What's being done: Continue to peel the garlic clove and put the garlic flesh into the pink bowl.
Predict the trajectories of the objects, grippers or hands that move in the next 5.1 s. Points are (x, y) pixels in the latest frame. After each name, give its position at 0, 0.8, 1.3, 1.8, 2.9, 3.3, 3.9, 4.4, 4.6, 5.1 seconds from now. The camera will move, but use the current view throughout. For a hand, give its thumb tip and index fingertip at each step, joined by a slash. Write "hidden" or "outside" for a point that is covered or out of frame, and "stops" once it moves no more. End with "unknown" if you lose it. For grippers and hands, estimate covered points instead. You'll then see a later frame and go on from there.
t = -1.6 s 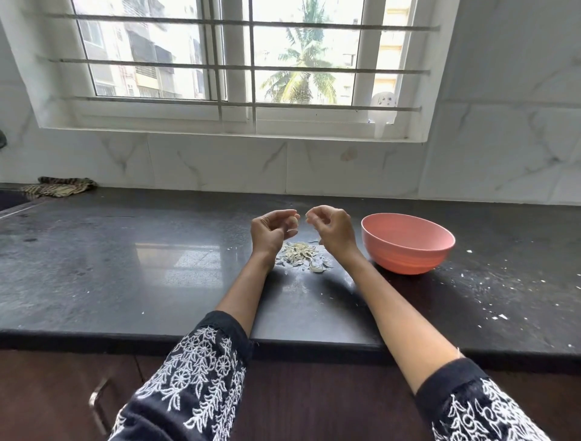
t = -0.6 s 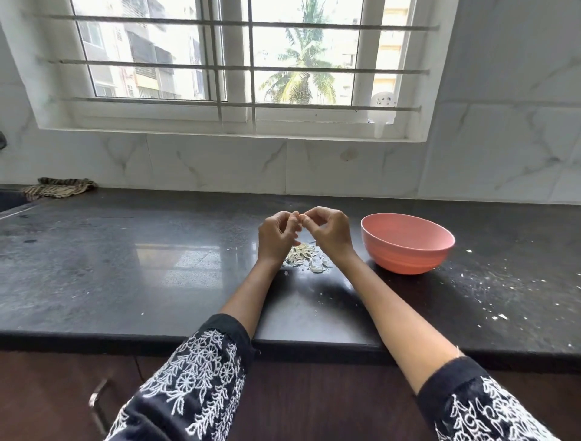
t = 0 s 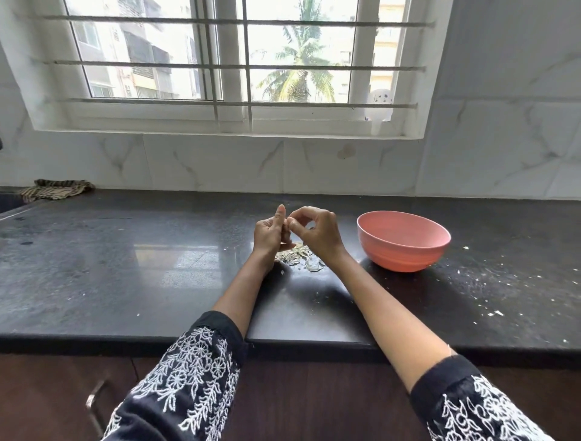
garlic clove: (287, 222) (299, 219) (294, 222) (292, 211) (319, 221) (388, 206) hidden hidden hidden hidden
left hand: (285, 205)/(292, 229) (298, 215)/(301, 238) (295, 220)/(298, 229) (293, 216)/(292, 215) (314, 225)/(305, 228) (371, 219)/(365, 236) (362, 230)/(357, 228) (308, 234)/(307, 230) (298, 260)/(281, 251) (273, 247)/(273, 242)
right hand: (289, 221)/(289, 225) (303, 209)/(303, 229) (298, 218)/(299, 223) (310, 217)/(308, 218) (321, 216)/(324, 220) (404, 220)/(388, 210) (410, 231)/(393, 228) (355, 200)/(343, 199) (303, 241)/(303, 234) (304, 244)/(295, 244)

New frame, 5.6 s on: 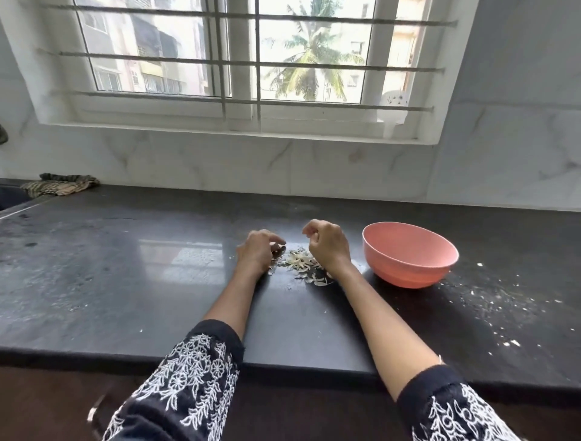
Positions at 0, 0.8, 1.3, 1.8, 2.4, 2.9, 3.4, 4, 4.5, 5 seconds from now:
garlic clove: (282, 246) (290, 233) (300, 245) (302, 243) (305, 246) (303, 249) (308, 246) (305, 247) (281, 244) (285, 238)
left hand: (269, 246)/(285, 243) (289, 234)/(288, 234) (298, 245)/(298, 247) (300, 242)/(299, 245) (303, 247)/(302, 249) (302, 250)/(308, 253) (302, 248)/(306, 247) (300, 250)/(304, 248) (285, 241)/(283, 240) (285, 238)/(284, 234)
right hand: (317, 232)/(305, 231) (290, 239)/(289, 235) (301, 248)/(302, 248) (304, 246)/(305, 250) (304, 247)/(308, 250) (300, 250)/(308, 252) (310, 248)/(308, 251) (303, 248)/(305, 252) (298, 256)/(296, 257) (306, 246)/(309, 254)

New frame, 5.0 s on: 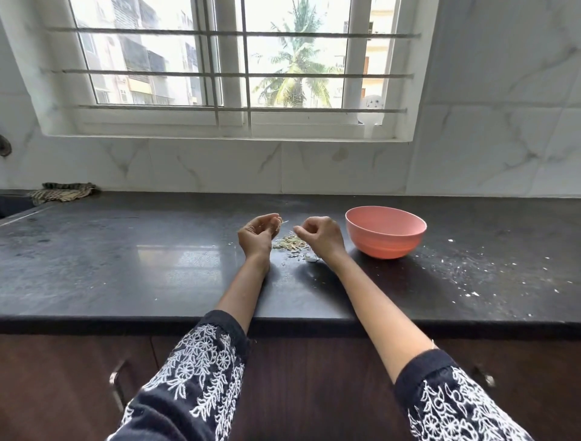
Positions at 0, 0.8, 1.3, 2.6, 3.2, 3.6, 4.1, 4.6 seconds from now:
garlic clove: (277, 222) (293, 225) (300, 228) (293, 223) (296, 222) (292, 223) stops
left hand: (277, 222)/(276, 219) (290, 228)/(290, 223) (302, 232)/(299, 226) (293, 227)/(292, 224) (296, 225)/(295, 224) (292, 226)/(292, 223) (295, 223)/(295, 222) (288, 223)/(292, 222)
right hand: (296, 228)/(299, 235) (293, 227)/(297, 229) (306, 222)/(302, 223) (296, 224)/(294, 226) (299, 225)/(297, 226) (297, 223)/(295, 225) (294, 224)/(294, 222) (290, 226)/(293, 222)

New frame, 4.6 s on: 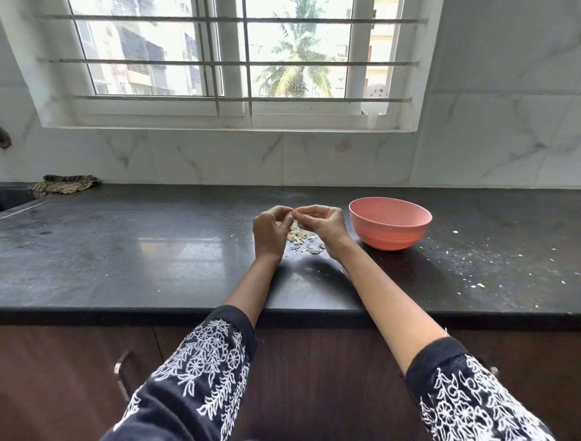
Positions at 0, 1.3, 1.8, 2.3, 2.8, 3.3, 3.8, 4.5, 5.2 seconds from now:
right hand: (293, 218)/(295, 214) (293, 215)/(294, 214) (289, 213)/(295, 212) (294, 217)/(297, 218) (297, 217)/(297, 218) (301, 208)/(297, 203) (295, 212)/(296, 214) (298, 215)/(295, 216) (302, 212)/(296, 215)

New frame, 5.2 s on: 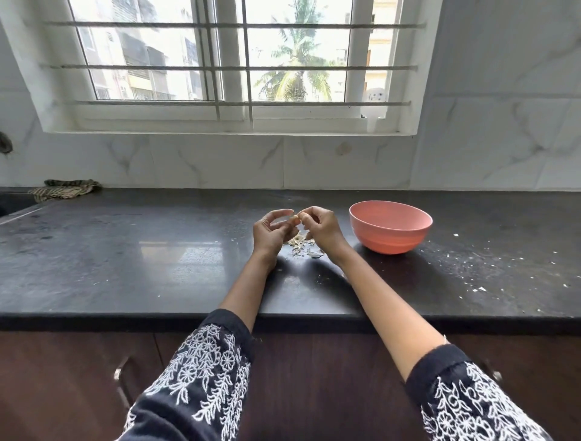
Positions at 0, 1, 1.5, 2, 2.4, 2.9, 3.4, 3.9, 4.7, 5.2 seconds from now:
left hand: (297, 221)/(294, 216) (286, 217)/(289, 216) (288, 220)/(291, 219) (289, 222)/(293, 220) (293, 221)/(294, 218) (291, 218)/(292, 216) (292, 216)/(294, 219) (294, 217)/(296, 220) (298, 218)/(296, 219) (297, 223)/(296, 220)
right hand: (302, 216)/(296, 219) (313, 208)/(305, 210) (302, 214)/(308, 212) (292, 222)/(293, 221) (293, 221)/(296, 221) (292, 219)/(296, 223) (290, 215)/(293, 216) (291, 218)/(299, 219) (295, 215)/(294, 217) (298, 221)/(296, 224)

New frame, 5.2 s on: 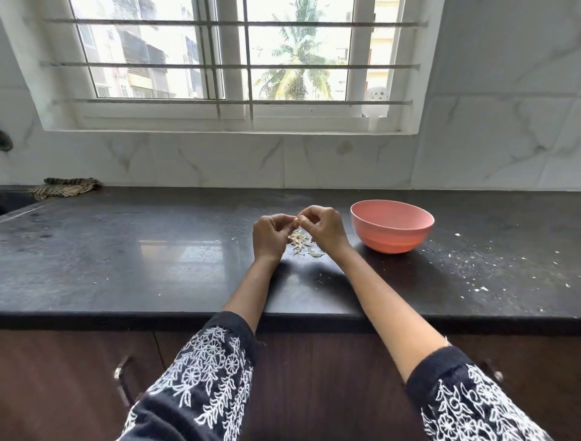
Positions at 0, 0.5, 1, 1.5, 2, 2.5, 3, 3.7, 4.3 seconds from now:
garlic clove: (297, 219) (297, 214) (287, 211) (288, 212) (296, 216) stops
left hand: (298, 222)/(297, 219) (297, 217)/(297, 216) (291, 212)/(289, 213) (292, 214)/(289, 214) (302, 219)/(295, 219) (295, 220)/(298, 216) stops
right hand: (299, 220)/(297, 223) (299, 215)/(299, 219) (304, 211)/(301, 215) (307, 201)/(306, 215) (298, 213)/(296, 215) (292, 218)/(298, 218) (298, 218)/(295, 219) stops

